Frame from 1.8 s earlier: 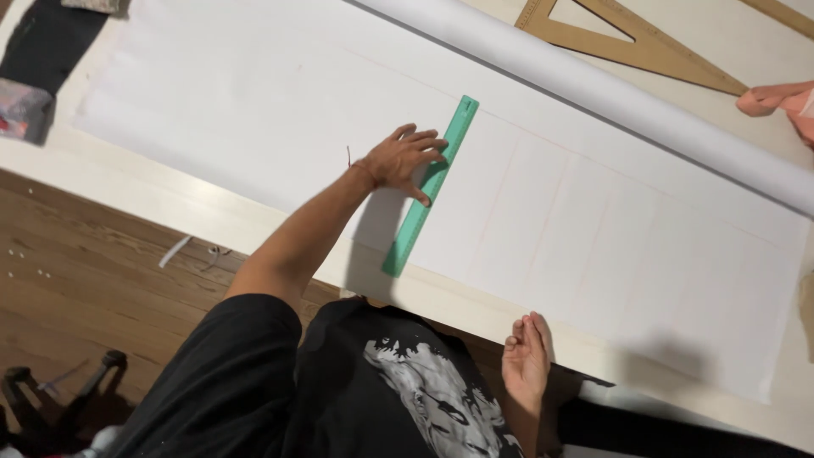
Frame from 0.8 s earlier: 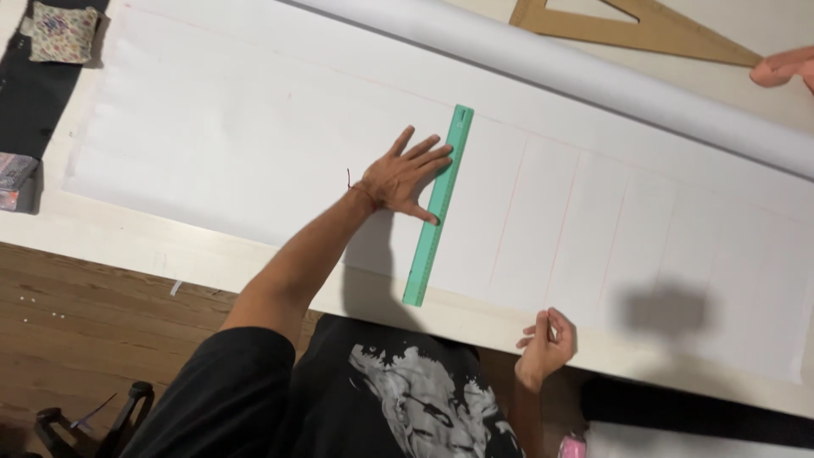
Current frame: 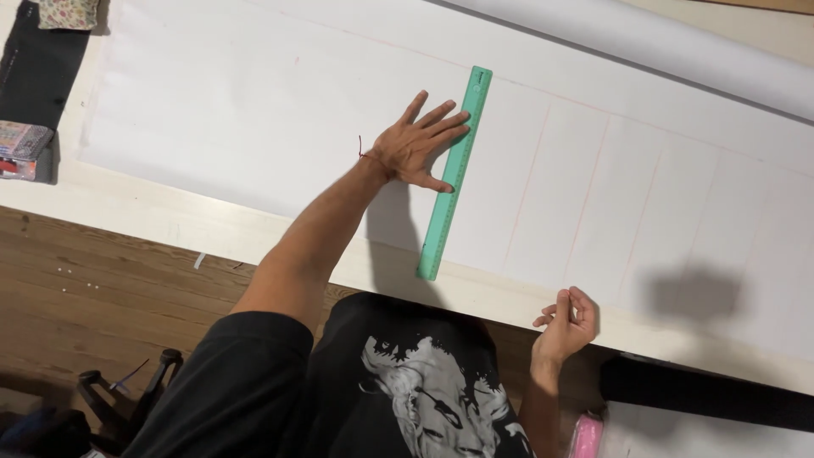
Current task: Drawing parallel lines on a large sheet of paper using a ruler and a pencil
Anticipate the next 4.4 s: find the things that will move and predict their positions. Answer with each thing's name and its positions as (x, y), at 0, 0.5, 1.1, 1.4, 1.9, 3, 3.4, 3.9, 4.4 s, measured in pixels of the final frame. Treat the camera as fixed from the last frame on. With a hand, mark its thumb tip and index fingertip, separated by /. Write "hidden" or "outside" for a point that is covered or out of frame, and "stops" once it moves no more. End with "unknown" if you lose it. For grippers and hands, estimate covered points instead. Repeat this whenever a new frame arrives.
green plastic ruler: (455, 173) (453, 173) (451, 177) (407, 204) (428, 214) (436, 207) stops
small pink marking chalk: hidden hidden hidden hidden (519, 261) (534, 259) (533, 260) (532, 252) (532, 243)
left hand: (454, 193)/(470, 126) (450, 195)/(466, 128) (447, 200)/(448, 137) (393, 226)/(375, 181) (414, 248)/(405, 213) (443, 243)/(429, 204) (442, 247)/(429, 207) (446, 248)/(438, 210) (457, 259)/(451, 220)
right hand: (564, 293)/(574, 290) (563, 294)/(570, 293) (570, 298)/(578, 295) (562, 304)/(568, 298) (520, 264)/(521, 258) (534, 259)/(534, 257) (533, 259)/(533, 256) (536, 258)/(536, 256) (532, 242)/(535, 235)

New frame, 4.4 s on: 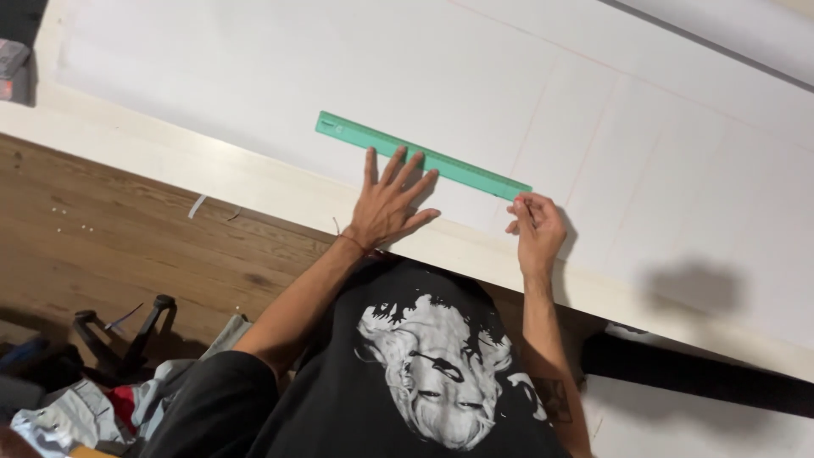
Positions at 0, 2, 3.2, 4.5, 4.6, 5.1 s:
small pink marking chalk: (520, 201) (699, 249) (457, 156) (458, 157) (459, 149) (504, 183)
right hand: (520, 200)/(524, 193) (695, 262)/(691, 267) (456, 154)/(455, 149) (459, 153)/(456, 148) (460, 152)/(457, 147) (550, 119)/(557, 110)

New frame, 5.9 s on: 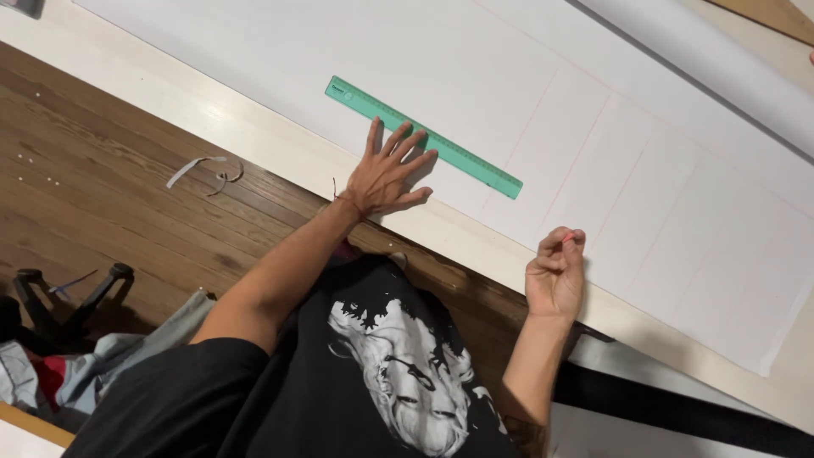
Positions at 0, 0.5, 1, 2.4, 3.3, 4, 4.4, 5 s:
small pink marking chalk: (568, 237) (551, 217) (508, 176) (407, 111) (410, 107) (653, 174) (489, 127) (351, 88)
left hand: (435, 190)/(438, 152) (422, 181)/(425, 144) (413, 180)/(415, 145) (408, 179)/(415, 138) (409, 179)/(415, 140) (400, 189)/(410, 142) (372, 166)/(375, 124) (371, 167)/(374, 129)
right hand: (569, 239)/(577, 232) (551, 217)/(557, 210) (511, 179)/(517, 173) (406, 113)/(406, 106) (408, 110)/(408, 104) (645, 187)/(643, 183) (460, 188)/(462, 181) (350, 90)/(349, 83)

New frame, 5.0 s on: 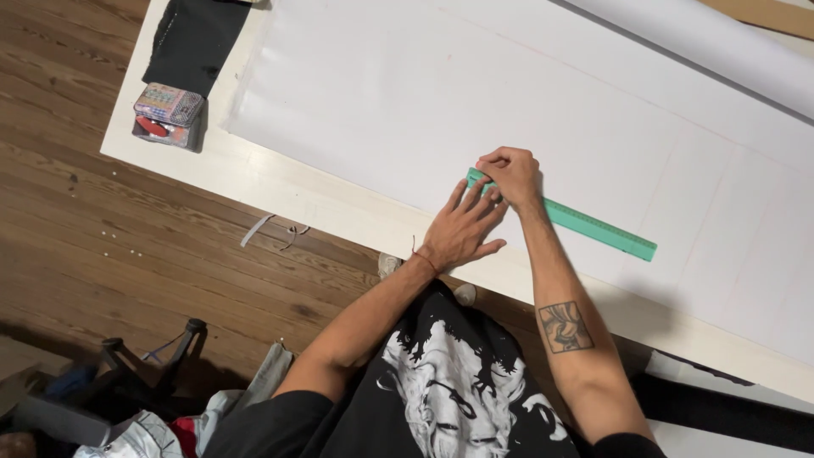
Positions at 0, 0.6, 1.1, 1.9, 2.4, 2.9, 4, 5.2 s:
green plastic ruler: (561, 215) (557, 208) (557, 212) (557, 213) (566, 211) (549, 229) (573, 196) (586, 192)
left hand: (511, 241)/(509, 203) (509, 238)/(507, 201) (508, 239)/(507, 201) (507, 240)/(510, 213) (548, 229)/(567, 206) (548, 243)/(562, 224) (570, 194)/(577, 186) (578, 216)/(604, 148)
right hand: (479, 166)/(477, 159) (477, 166)/(476, 160) (480, 164)/(480, 158) (662, 245)/(655, 247) outside (671, 382)/(662, 376) outside (706, 349)/(697, 338)

